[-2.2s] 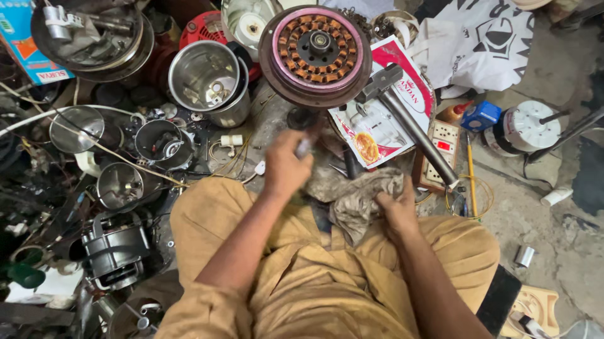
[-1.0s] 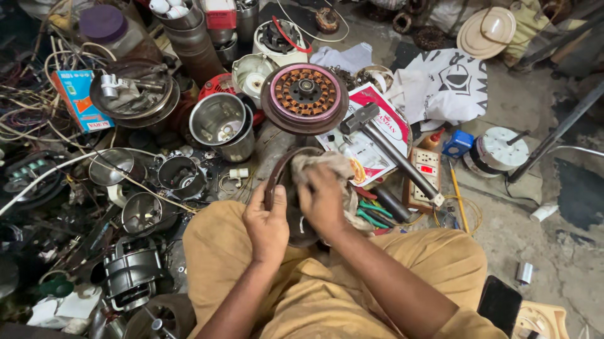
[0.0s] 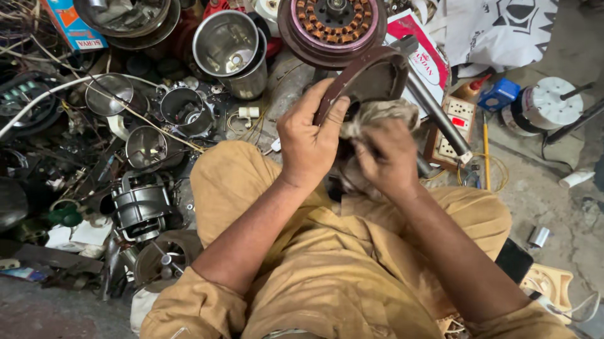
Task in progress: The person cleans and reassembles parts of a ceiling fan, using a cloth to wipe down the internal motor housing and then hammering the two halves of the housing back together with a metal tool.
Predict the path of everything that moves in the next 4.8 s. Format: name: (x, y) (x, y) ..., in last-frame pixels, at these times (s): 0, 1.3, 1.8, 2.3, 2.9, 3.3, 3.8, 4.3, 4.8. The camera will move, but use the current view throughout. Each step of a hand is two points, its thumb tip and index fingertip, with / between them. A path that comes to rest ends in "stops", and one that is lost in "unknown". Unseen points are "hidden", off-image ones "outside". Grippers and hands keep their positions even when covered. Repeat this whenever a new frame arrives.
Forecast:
brown round fan housing cover: (363, 92) (359, 96) (287, 65) (309, 146) (377, 123) (369, 118) (353, 132) (369, 110) (378, 99)
dirty beige cloth rag: (376, 127) (371, 144) (318, 155) (307, 116) stops
black marker with blue cap: hidden hidden hidden hidden hidden hidden (477, 100) (440, 99) (452, 90)
left hand: (344, 96)/(334, 78) (321, 95)/(316, 91) (228, 74)/(220, 78) (280, 135)/(265, 113) (352, 111)/(345, 104) (343, 112)/(343, 107) (326, 123)/(323, 113) (344, 109)/(340, 98) (354, 95)/(341, 82)
right hand: (357, 144)/(360, 128) (376, 116)/(386, 96) (320, 181)/(314, 164) (405, 177)/(407, 169) (377, 161)/(382, 149) (392, 157)/(405, 148) (501, 125)/(493, 124) (434, 111)/(459, 107) (435, 96)/(453, 105)

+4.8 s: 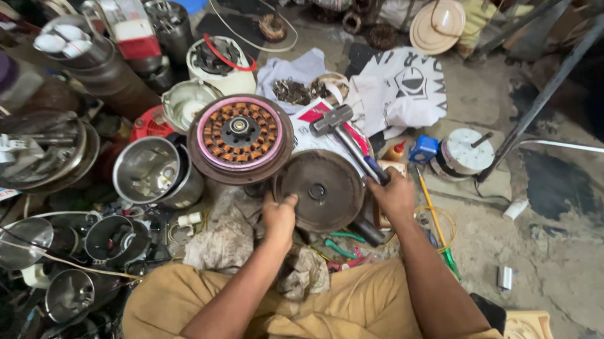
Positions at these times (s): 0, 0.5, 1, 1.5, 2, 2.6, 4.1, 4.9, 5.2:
black marker with blue cap: (377, 170) (348, 216) (341, 279) (371, 180) (345, 186) (337, 188) (344, 184) (329, 187) (336, 183)
left hand: (295, 195)/(280, 186) (310, 233)/(298, 211) (216, 216)/(224, 213) (286, 200)/(280, 192) (289, 207)/(279, 198) (301, 212)/(295, 210) (297, 208)/(291, 204) (289, 198)/(280, 187) (291, 203)/(284, 195)
right hand: (365, 179)/(383, 182) (347, 234)/(351, 225) (336, 284)/(342, 269) (371, 209)/(364, 166) (337, 183)/(344, 175) (330, 188)/(337, 179) (337, 184)/(343, 175) (324, 191)/(328, 180) (331, 184)/(337, 174)

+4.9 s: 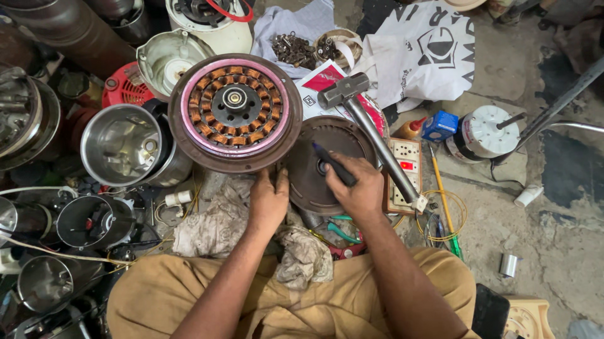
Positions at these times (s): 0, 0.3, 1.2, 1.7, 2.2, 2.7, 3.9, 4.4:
black marker with blue cap: (334, 164) (343, 159) (348, 160) (347, 161) (348, 163) (344, 169) (340, 175) (351, 178)
left hand: (285, 171)/(273, 158) (287, 178)/(278, 167) (294, 190)/(290, 191) (295, 190)/(290, 191) (294, 190)/(290, 191) (293, 191)/(288, 192) (292, 194)/(287, 195) (286, 192)/(280, 191)
right hand: (328, 168)/(334, 155) (338, 161)/(346, 148) (342, 161)/(350, 150) (342, 161)/(348, 150) (344, 162)/(352, 152) (341, 166)/(346, 156) (339, 172)/(342, 164) (350, 168)/(357, 157)

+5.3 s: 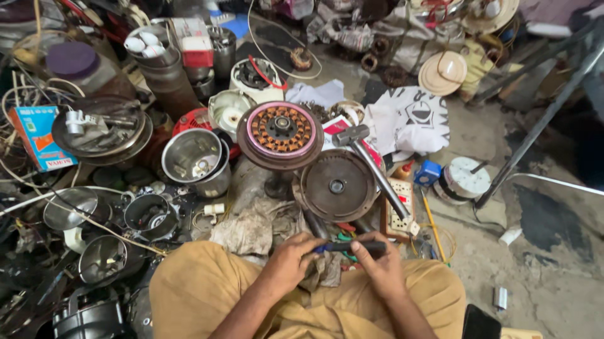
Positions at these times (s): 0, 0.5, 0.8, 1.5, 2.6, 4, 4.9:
brown round fan housing cover: (337, 186) (337, 186) (337, 186) (337, 186) (358, 223) (293, 149) (293, 161)
black marker with blue cap: (349, 247) (353, 248) (360, 251) (305, 239) (276, 251) stops
left hand: (315, 255)/(324, 240) (314, 254)/(320, 239) (298, 231)/(306, 229) (292, 239)/(290, 236) (331, 220)/(333, 215) (249, 144)/(247, 142) (251, 142)/(244, 147)
right hand: (355, 245)/(356, 243) (363, 243)/(364, 241) (363, 245)/(365, 242) (328, 234)/(321, 242) (372, 246)/(373, 244) (326, 141)/(334, 124) (321, 157)/(334, 142)

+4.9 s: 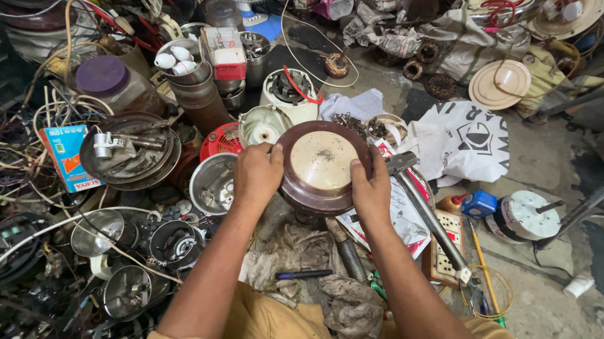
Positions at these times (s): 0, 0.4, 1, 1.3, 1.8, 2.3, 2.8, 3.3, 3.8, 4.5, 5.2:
brown round fan housing cover: (324, 166) (332, 157) (326, 155) (325, 158) (325, 161) (327, 160) (330, 159) (336, 161) (329, 160) stops
steel hammer: (427, 212) (427, 212) (411, 174) (436, 173) (365, 130) (358, 134) (352, 143) (375, 140) (417, 191) (410, 184) (372, 298)
left hand: (279, 146)/(272, 151) (287, 136)/(285, 141) (284, 136)/(281, 129) (282, 138)/(281, 132) (283, 139)/(280, 131) (285, 136)/(282, 130) (290, 140)/(286, 134) (294, 140)/(291, 133) (288, 140)/(289, 133) (286, 141)/(288, 139) (285, 145)/(288, 138)
right hand: (356, 161)/(369, 144) (365, 158)/(382, 143) (406, 183)/(420, 173) (425, 158)/(422, 171) (362, 151)/(366, 140) (360, 153)/(365, 143) (360, 158)/(365, 146) (379, 156)/(383, 146) (414, 203)/(425, 188) (405, 196)/(418, 188) (362, 309)/(354, 291)

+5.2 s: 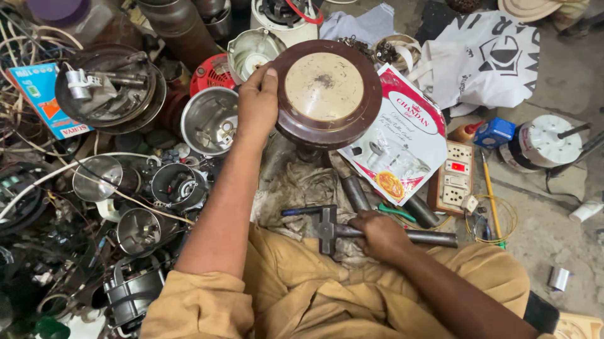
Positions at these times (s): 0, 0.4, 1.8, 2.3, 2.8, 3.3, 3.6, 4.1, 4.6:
brown round fan housing cover: (325, 91) (330, 92) (398, 121) (391, 126) (391, 126) (391, 126) (391, 126) (391, 126) (381, 113)
fan motor housing half with copper stator: (323, 144) (325, 143) (403, 107) (393, 118) (393, 118) (393, 118) (393, 118) (393, 118) (383, 106)
dirty beige cloth rag: (297, 200) (297, 200) (297, 200) (297, 200) (315, 206) (311, 189) (265, 211) (265, 201) hidden
steel hammer: (370, 233) (377, 210) stops
left hand: (273, 69)/(276, 62) (277, 64)/(294, 73) (359, 94)/(358, 84) (366, 210)/(365, 194) (295, 183)/(282, 172) (317, 216)/(313, 206) (330, 222)/(325, 206) (336, 210)/(334, 195) (348, 110)/(335, 89)
right hand: (359, 243)/(351, 226) (394, 98)/(369, 107) (449, 93)/(436, 96) (466, 98)/(461, 94) (435, 226)/(437, 206) (362, 211)/(360, 196) (266, 179)/(259, 165) (300, 184)/(302, 177) (449, 105)/(452, 98)

